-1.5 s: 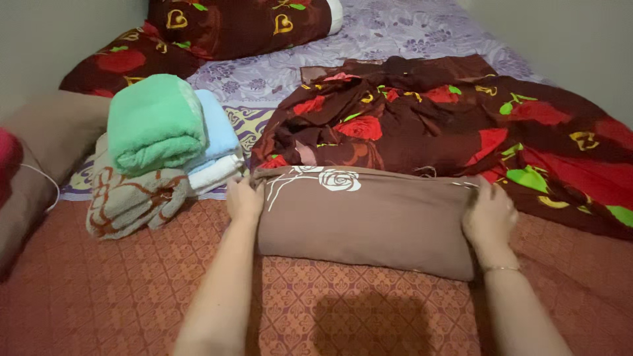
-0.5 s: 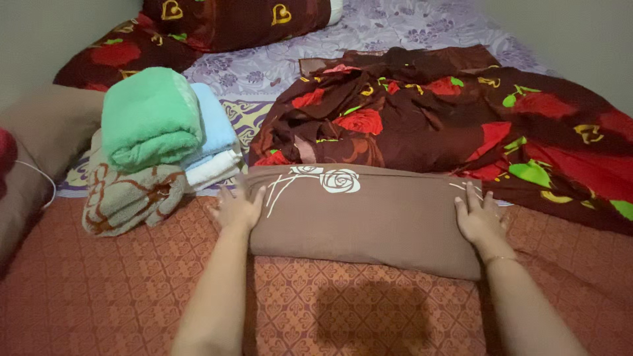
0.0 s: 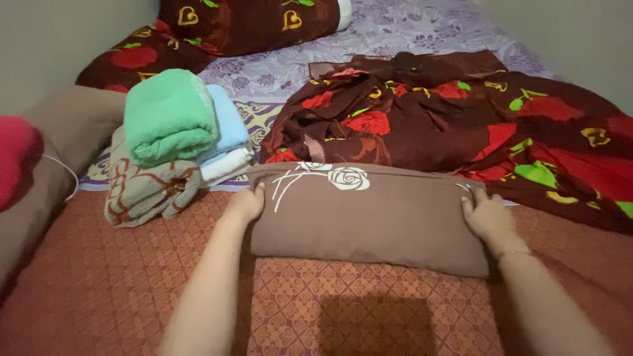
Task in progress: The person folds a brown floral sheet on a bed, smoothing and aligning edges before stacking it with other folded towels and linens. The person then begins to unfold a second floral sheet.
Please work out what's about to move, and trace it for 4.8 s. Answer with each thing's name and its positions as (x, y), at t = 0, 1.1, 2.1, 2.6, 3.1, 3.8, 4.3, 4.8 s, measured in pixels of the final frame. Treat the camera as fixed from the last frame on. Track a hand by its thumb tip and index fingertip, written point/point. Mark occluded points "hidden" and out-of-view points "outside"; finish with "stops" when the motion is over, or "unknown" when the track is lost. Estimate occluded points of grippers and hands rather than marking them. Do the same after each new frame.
brown sheet with white roses: (366, 218) (369, 233) (370, 238) (365, 236) (367, 239) (367, 242) (368, 234) (365, 234)
left hand: (262, 185)/(251, 195) (350, 214)/(333, 194) (331, 211)/(310, 187) (295, 211)/(279, 194) (251, 217)/(238, 199) (286, 242)/(269, 219) (294, 225)/(283, 200) (392, 251)/(386, 220)
right hand: (464, 198)/(475, 188) (366, 216)/(377, 195) (410, 220)/(421, 189) (395, 216)/(405, 196) (468, 221)/(487, 204) (441, 252)/(451, 225) (498, 259)/(516, 255) (484, 228)/(490, 219)

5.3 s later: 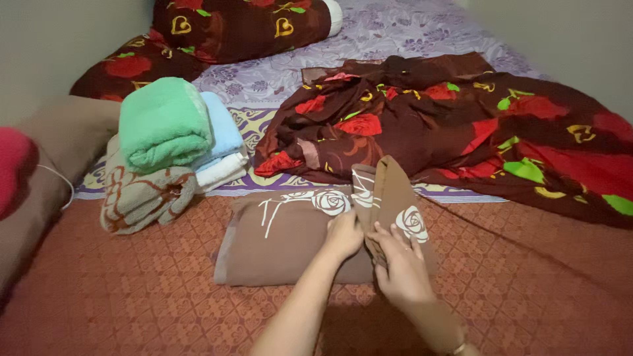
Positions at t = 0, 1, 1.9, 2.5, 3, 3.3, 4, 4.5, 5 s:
brown sheet with white roses: (326, 235) (320, 238) (321, 241) (314, 239) (292, 235) (283, 232) (322, 238) (330, 236) (319, 235)
left hand: (368, 218)/(363, 213) (368, 215)/(358, 187) (399, 227)/(388, 203) (361, 253)/(352, 225) (320, 213)/(323, 215) (280, 228)/(272, 214) (364, 270)/(366, 234) (378, 258)/(382, 231) (357, 240)/(356, 224)
right hand: (381, 265)/(372, 233) (372, 217)/(376, 191) (406, 264)/(400, 256) (420, 231)/(397, 225) (347, 233)/(362, 202) (326, 237)/(337, 203) (422, 202)/(415, 193) (418, 241)/(448, 192) (353, 244)/(356, 212)

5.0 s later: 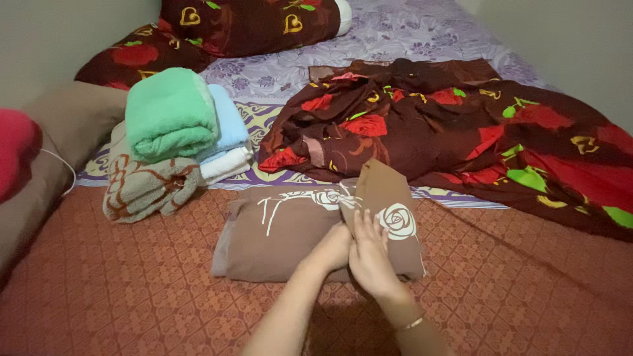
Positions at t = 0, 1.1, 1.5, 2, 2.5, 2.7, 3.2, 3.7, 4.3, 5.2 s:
brown sheet with white roses: (321, 232) (324, 234) (326, 234) (356, 230) (362, 229) (362, 230) (361, 229) (399, 224) (341, 194) (296, 231)
left hand: (360, 238)/(358, 222) (257, 226)/(224, 227) (260, 227)/(254, 219) (306, 215)/(292, 196) (323, 222)/(314, 194) (347, 230)/(326, 197) (351, 238)/(332, 204) (355, 240)/(345, 206) (342, 241)/(337, 209) (245, 223)/(261, 210)
right hand: (357, 242)/(360, 210) (326, 234)/(331, 204) (311, 242)/(317, 211) (294, 245)/(302, 212) (294, 239)/(296, 211) (295, 250)/(297, 230) (387, 277)/(388, 238) (462, 244)/(468, 232) (349, 212)/(353, 183) (266, 264)/(263, 227)

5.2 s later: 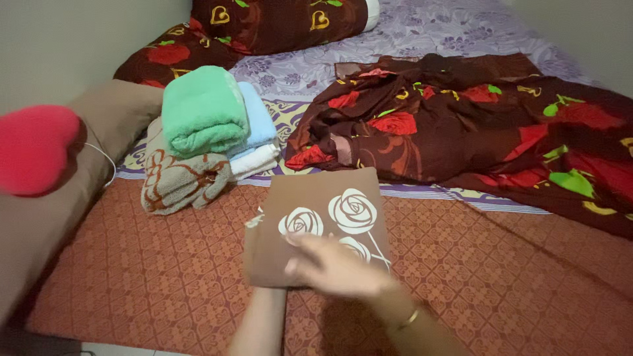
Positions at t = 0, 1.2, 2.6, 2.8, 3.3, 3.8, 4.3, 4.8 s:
brown sheet with white roses: (318, 229) (409, 228) (388, 230) (395, 226) (372, 221) (385, 223) (388, 226) (377, 226)
left hand: (268, 220)/(284, 208) (423, 260)/(404, 196) (403, 297)/(410, 241) (390, 264)/(391, 229) (389, 275)/(377, 220) (395, 283)/(406, 232) (397, 287)/(410, 242) (402, 219)/(389, 187)
right hand: (291, 260)/(288, 224) (448, 203)/(440, 190) (406, 218)/(411, 183) (449, 221)/(450, 192) (365, 252)/(365, 213) (417, 264)/(416, 276) (404, 212)/(403, 192) (383, 251)/(394, 214)

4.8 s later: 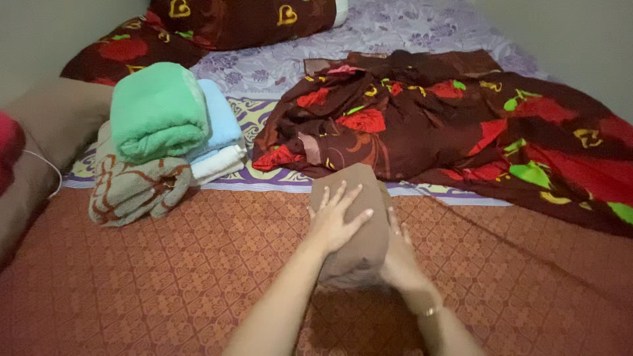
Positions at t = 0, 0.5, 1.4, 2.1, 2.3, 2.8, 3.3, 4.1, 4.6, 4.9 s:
brown sheet with white roses: (351, 225) (368, 229) stops
left hand: (375, 219)/(362, 186) (403, 236)/(393, 191) (416, 277)/(405, 241) (412, 282)/(407, 277) (420, 282)/(414, 277) (436, 276)/(441, 256) (422, 294)/(420, 286) (353, 208)/(349, 191) (357, 208)/(348, 185) (363, 211)/(359, 189)
right hand: (358, 251)/(368, 213) (378, 321)/(368, 285) (362, 191)/(360, 174) (366, 185)/(367, 183) (369, 182)/(370, 184) (373, 182)/(377, 192) (372, 183)/(377, 180) (357, 207)/(356, 186) (363, 205)/(365, 184) (364, 196)/(372, 175)

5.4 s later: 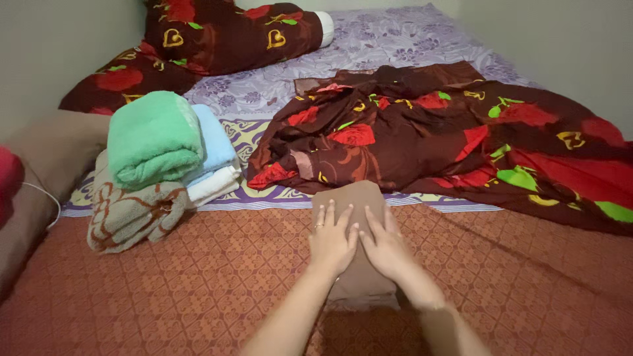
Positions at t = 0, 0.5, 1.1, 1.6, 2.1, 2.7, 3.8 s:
brown sheet with white roses: (356, 245) (358, 243) (357, 213) (329, 254) (323, 253) (318, 254) (260, 156)
folded green towel: (153, 139) (153, 139) (153, 139) (153, 139) (153, 139) (164, 138) (137, 122)
left hand: (356, 229)/(346, 206) (341, 237)/(335, 236) (317, 241)/(297, 196) (296, 243)/(288, 252) (305, 255)/(285, 244) (119, 144)/(126, 156) (119, 125)/(113, 133)
right hand: (361, 232)/(370, 205) (381, 237)/(386, 232) (374, 244)/(394, 187) (370, 241)/(364, 248) (353, 240)/(355, 224) (346, 250)/(359, 224) (291, 147)/(293, 131)

